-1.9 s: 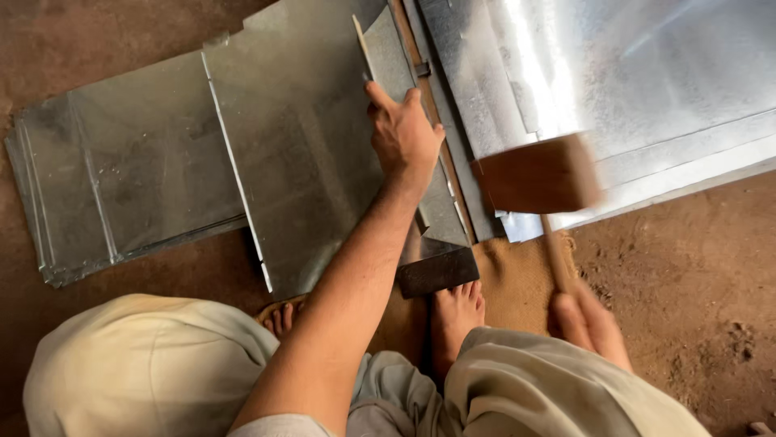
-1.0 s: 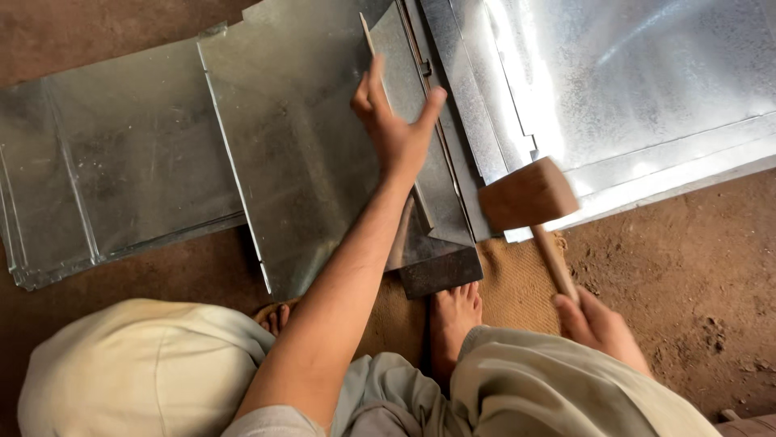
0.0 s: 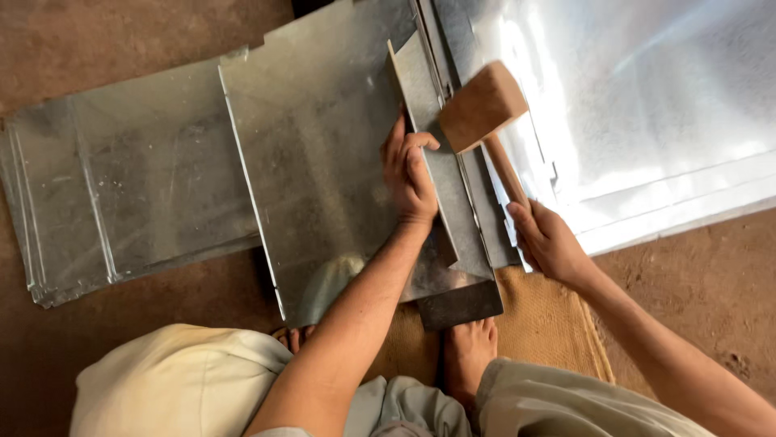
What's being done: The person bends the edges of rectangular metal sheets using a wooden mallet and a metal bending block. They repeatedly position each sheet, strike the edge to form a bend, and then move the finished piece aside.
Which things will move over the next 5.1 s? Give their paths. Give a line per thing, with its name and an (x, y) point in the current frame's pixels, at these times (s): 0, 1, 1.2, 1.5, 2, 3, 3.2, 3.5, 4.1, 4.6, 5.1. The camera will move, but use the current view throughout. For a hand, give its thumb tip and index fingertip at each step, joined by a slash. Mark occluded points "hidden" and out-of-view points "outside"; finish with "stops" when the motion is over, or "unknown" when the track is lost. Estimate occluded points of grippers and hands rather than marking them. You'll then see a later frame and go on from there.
wooden mallet: (485, 119) (528, 113) (557, 149) (585, 173) (575, 193) (483, 193) (516, 136) (429, 111) (503, 123) (505, 118) (478, 78)
angled metal bending bar: (439, 158) (440, 157) (439, 154) (440, 154) (442, 156) (424, 153) (430, 161) (420, 171) (401, 156) (411, 82) (419, 91)
left hand: (410, 149)/(432, 144) (412, 151)/(431, 142) (413, 148)/(431, 141) (413, 148)/(432, 139) (413, 148)/(433, 139) (392, 123)/(361, 100) (393, 124)/(369, 98) (389, 129)/(372, 105) (383, 133)/(353, 93) (375, 35)/(366, 12) (388, 69)/(383, 28)
right hand: (541, 199)/(532, 231) (554, 227)/(549, 256) (558, 244)/(546, 272) (572, 264)/(554, 296) (562, 294)/(558, 306) (541, 267)/(550, 305) (533, 227)/(534, 260) (488, 170)/(499, 204) (456, 224)/(483, 228) (467, 235)/(498, 235) (515, 173)/(513, 186)

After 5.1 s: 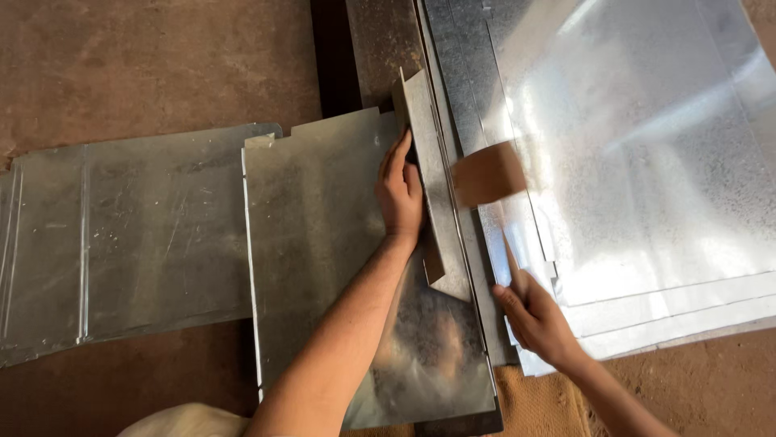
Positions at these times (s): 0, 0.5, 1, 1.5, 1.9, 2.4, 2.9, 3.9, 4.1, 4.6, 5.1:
wooden mallet: (491, 185) (535, 82) (468, 69) (470, 72) (493, 104) (528, 119) (635, 198) (514, 168) (549, 113) (549, 126) (537, 199)
angled metal bending bar: (434, 187) (435, 187) (437, 186) (440, 182) (440, 180) (441, 174) (441, 180) (440, 176) (439, 178) (451, 179) (473, 182)
left hand: (406, 164)/(406, 130) (400, 165)/(403, 133) (402, 159)/(403, 131) (406, 154)/(407, 128) (406, 154)/(406, 128) (407, 153)/(408, 129) (406, 154)/(406, 131) (406, 155)/(408, 139) (404, 157)/(409, 140) (421, 157)/(426, 140) (452, 144)/(445, 127)
right hand: (522, 280)/(518, 291) (528, 204)/(519, 231) (504, 163)/(499, 191) (506, 169)/(504, 191) (530, 209)/(520, 230) (550, 224)/(538, 257) (588, 234)/(560, 269) (534, 271)/(531, 294) (533, 249)/(526, 270) (566, 209)/(548, 234) (562, 212)/(549, 222)

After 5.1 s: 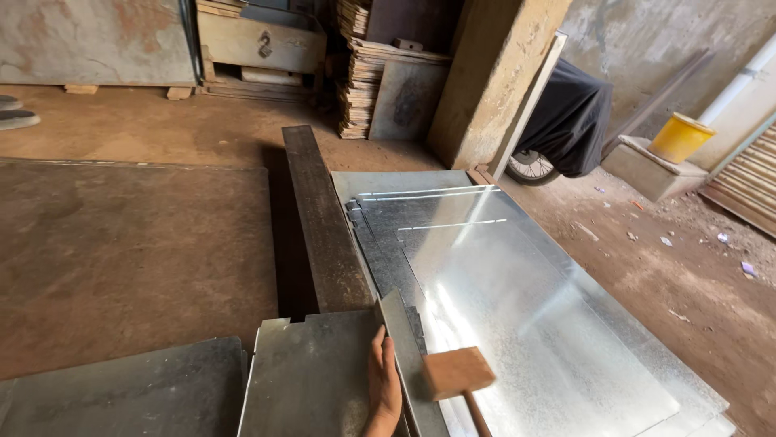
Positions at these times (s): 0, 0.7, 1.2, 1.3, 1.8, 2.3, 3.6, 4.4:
wooden mallet: (461, 378) (470, 406) (470, 406) (470, 406) (470, 406) (479, 402) (378, 329) outside
angled metal bending bar: (410, 370) (418, 366) outside stops
notched rectangular metal sheet: (318, 382) (325, 398) (296, 392) (288, 399) (331, 413) (306, 432) outside outside
left hand: (389, 339)/(381, 328) (272, 421)/(245, 389) (234, 348)/(226, 340) (236, 348)/(229, 340) (295, 401)/(286, 361) outside/(351, 434) outside outside
right hand: (482, 385)/(476, 396) (427, 416)/(432, 396) (519, 403)/(519, 390) (529, 411)/(530, 400) outside outside (423, 434)/(425, 394) outside

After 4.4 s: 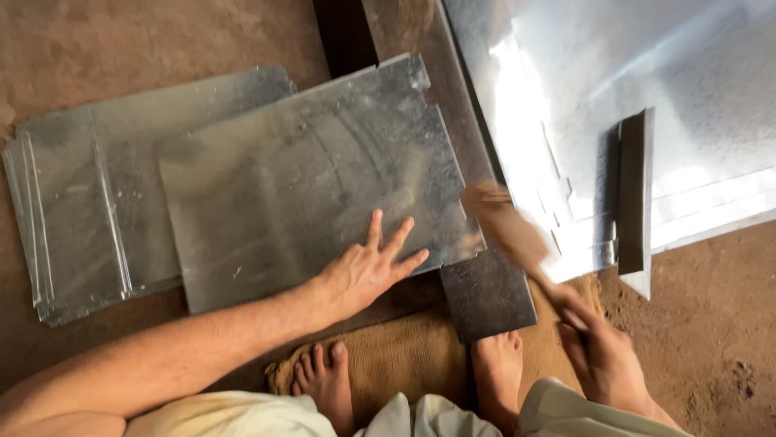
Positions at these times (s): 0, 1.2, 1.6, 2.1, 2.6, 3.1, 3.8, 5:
wooden mallet: (512, 235) (561, 245) (561, 245) (561, 245) (549, 246) (555, 262) (572, 252) (559, 132)
angled metal bending bar: (634, 200) (630, 180) (515, 135) (450, 160) (459, 178) (456, 169) (468, 180) (462, 169)
notched rectangular metal sheet: (321, 188) (361, 147) (371, 164) (376, 171) stops
left hand: (371, 264)/(426, 248) (273, 187)/(247, 184) (298, 164)/(262, 147) (405, 147)/(373, 107) (430, 140)/(443, 121) (429, 141)/(449, 136) (434, 141)/(434, 107) (432, 147)/(445, 129)
right hand: (575, 331)/(575, 306) (626, 208)/(622, 215) (528, 195)/(522, 189) (455, 221)/(461, 201) (531, 316)/(542, 302) (567, 359)/(572, 363) (596, 348)/(586, 357) (567, 227)/(556, 260)

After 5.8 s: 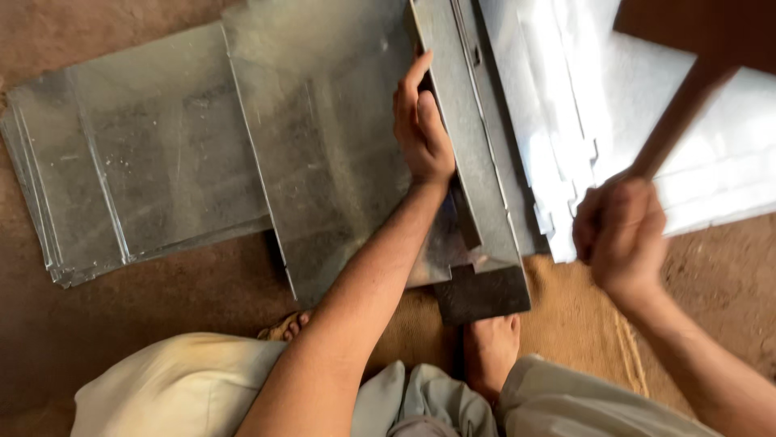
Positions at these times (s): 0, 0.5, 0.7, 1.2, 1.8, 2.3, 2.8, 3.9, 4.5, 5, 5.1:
wooden mallet: (709, 49) (585, 38) (542, 106) (713, 128) (666, 230) (584, 182) (526, 119) (558, 106) outside outside outside
angled metal bending bar: (467, 136) (468, 128) (465, 127) (468, 140) (470, 152) (468, 134) (467, 124) (440, 72) (446, 45) (448, 47) (450, 49)
notched rectangular metal sheet: (358, 136) (358, 136) (358, 136) (358, 136) (358, 136) (358, 136) (358, 136) (373, 130) (374, 142) stops
left hand: (425, 93)/(426, 55) (426, 96)/(426, 59) (428, 94)/(436, 57) (426, 99)/(450, 70) (428, 102)/(452, 74) (426, 96)/(449, 70) (429, 84)/(406, 51) (417, 23)/outside (409, 6)/outside (404, 24)/outside (405, 25)/outside
right hand: (608, 178)/(584, 213) (601, 199)/(584, 234) (582, 220)/(571, 252) (626, 253)/(607, 275) (618, 319)/(617, 334) (592, 287)/(590, 288) (577, 230)/(576, 248) (499, 218)/(526, 221) (582, 162)/(588, 171) (567, 34)/(557, 69) (537, 25)/(537, 65)

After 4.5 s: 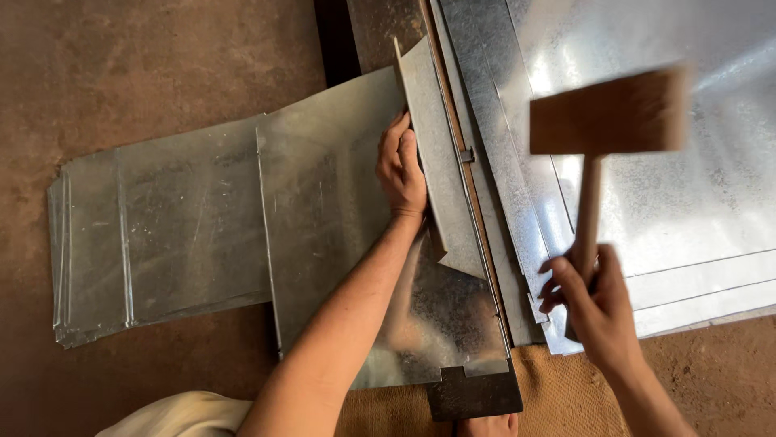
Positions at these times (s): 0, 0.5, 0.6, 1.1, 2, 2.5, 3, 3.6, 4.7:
wooden mallet: (600, 129) (572, 37) (476, 69) outside (559, 45) (468, 49) (558, 65) (542, 93) (572, 147)
right hand: (556, 267)/(564, 274) (536, 159)/(532, 184) (513, 148)/(516, 177) (511, 104)/(509, 128) (532, 117)/(520, 133) (500, 153)/(501, 184) (543, 198)/(529, 208) (544, 225)/(542, 249) (552, 266)/(550, 290)

